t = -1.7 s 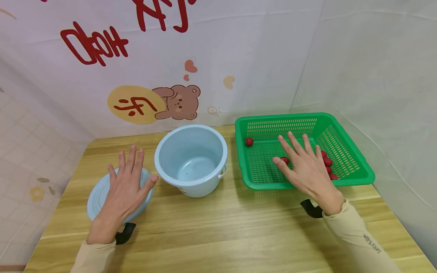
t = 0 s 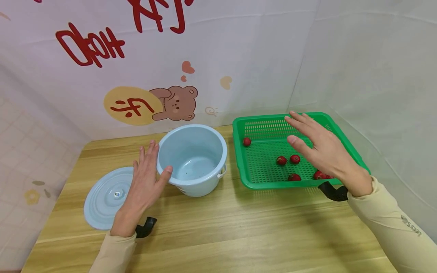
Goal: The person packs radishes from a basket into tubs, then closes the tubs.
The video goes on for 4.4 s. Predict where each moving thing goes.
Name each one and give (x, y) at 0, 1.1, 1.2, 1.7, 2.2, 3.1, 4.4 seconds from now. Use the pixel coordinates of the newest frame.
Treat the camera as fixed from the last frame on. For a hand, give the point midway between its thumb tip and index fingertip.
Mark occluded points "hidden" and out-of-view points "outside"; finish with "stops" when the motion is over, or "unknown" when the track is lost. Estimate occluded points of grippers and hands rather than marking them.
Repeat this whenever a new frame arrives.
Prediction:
right hand: (289, 128) (259, 126) (258, 128) (251, 133) (247, 138) (247, 144) (249, 142)

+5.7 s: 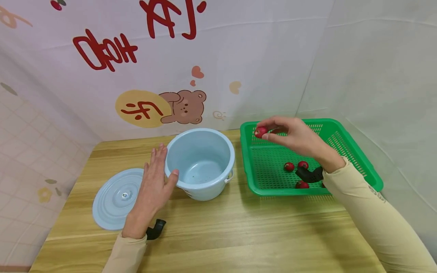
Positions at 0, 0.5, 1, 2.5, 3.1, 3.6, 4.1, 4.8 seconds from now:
small red radish: (260, 132) (249, 141) (233, 150) (193, 183) stops
right hand: (262, 133) (250, 142) (234, 153) (244, 161) (274, 149) (280, 148) (283, 152) (286, 159)

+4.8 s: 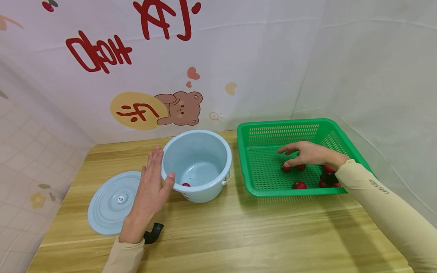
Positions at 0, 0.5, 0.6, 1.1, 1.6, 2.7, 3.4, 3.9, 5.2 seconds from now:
small red radish: (286, 168) (286, 168) (285, 167) (285, 167) (285, 165) (285, 150) (270, 145) (251, 150) (210, 169)
right hand: (283, 159) (283, 163) (284, 164) (284, 168) (286, 166) (286, 151) (273, 144) (252, 149) (207, 171)

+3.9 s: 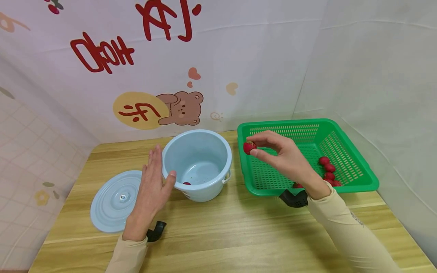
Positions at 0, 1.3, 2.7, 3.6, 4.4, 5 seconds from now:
small red radish: (249, 148) (209, 167) hidden hidden hidden hidden
right hand: (251, 148) (207, 170) (268, 166) (294, 167) (299, 171) (297, 176)

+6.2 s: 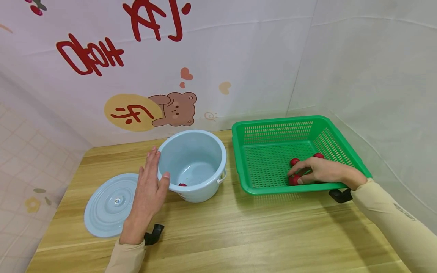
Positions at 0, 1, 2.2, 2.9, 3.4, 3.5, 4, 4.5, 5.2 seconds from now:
larger red radish: (295, 180) (297, 166) (264, 157) (234, 156) (211, 159) (208, 159) (201, 161) (178, 180) (178, 180)
right hand: (295, 180) (300, 167) (268, 159) (236, 158) (212, 162) (208, 162) (199, 164) (202, 166) (251, 168)

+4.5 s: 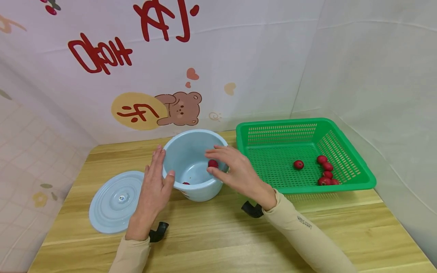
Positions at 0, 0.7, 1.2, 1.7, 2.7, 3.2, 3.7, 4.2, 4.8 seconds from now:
small red radish: (298, 165) (298, 165) (298, 165) (298, 165) (298, 165) (298, 165) (299, 164) (298, 162) (301, 151)
right hand: (207, 165) (255, 167) (290, 154) (300, 144) (298, 151) (296, 158) (297, 165) (298, 164) (302, 152)

